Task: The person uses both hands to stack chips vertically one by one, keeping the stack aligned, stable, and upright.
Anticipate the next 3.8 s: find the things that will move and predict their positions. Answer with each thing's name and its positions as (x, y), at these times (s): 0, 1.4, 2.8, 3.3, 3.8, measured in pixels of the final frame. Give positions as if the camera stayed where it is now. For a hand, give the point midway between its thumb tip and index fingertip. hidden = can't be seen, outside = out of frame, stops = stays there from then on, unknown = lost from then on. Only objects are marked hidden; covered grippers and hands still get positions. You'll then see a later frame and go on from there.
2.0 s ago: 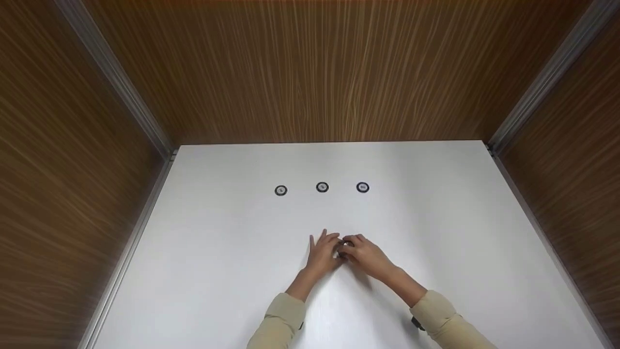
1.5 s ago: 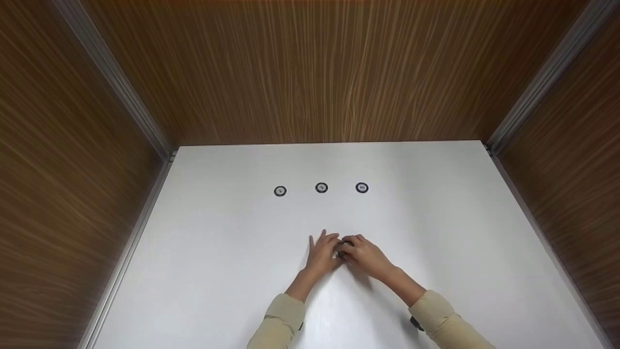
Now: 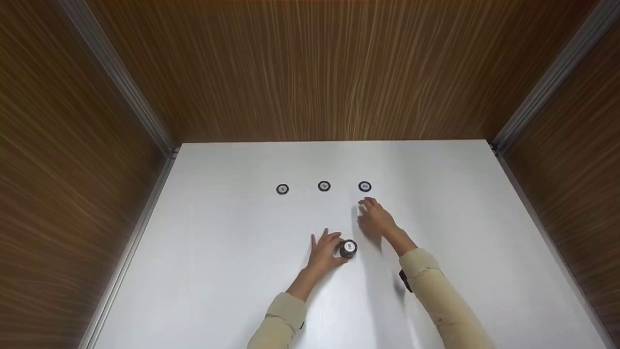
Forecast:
dark blue poker chip with white center: (364, 186) (366, 200) (373, 211) (369, 218) (359, 223)
right hand: (365, 207) (370, 201) (372, 213) (367, 218) (358, 228)

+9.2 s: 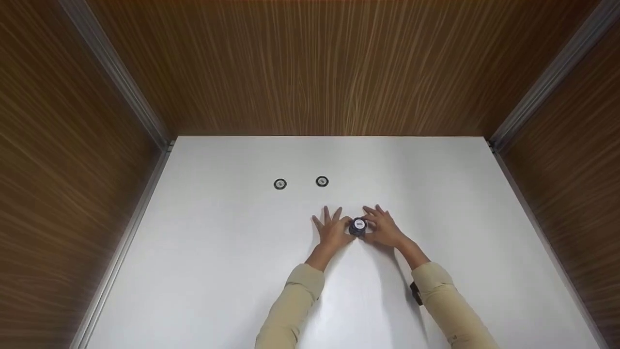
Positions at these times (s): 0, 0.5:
left hand: (359, 228) (343, 213)

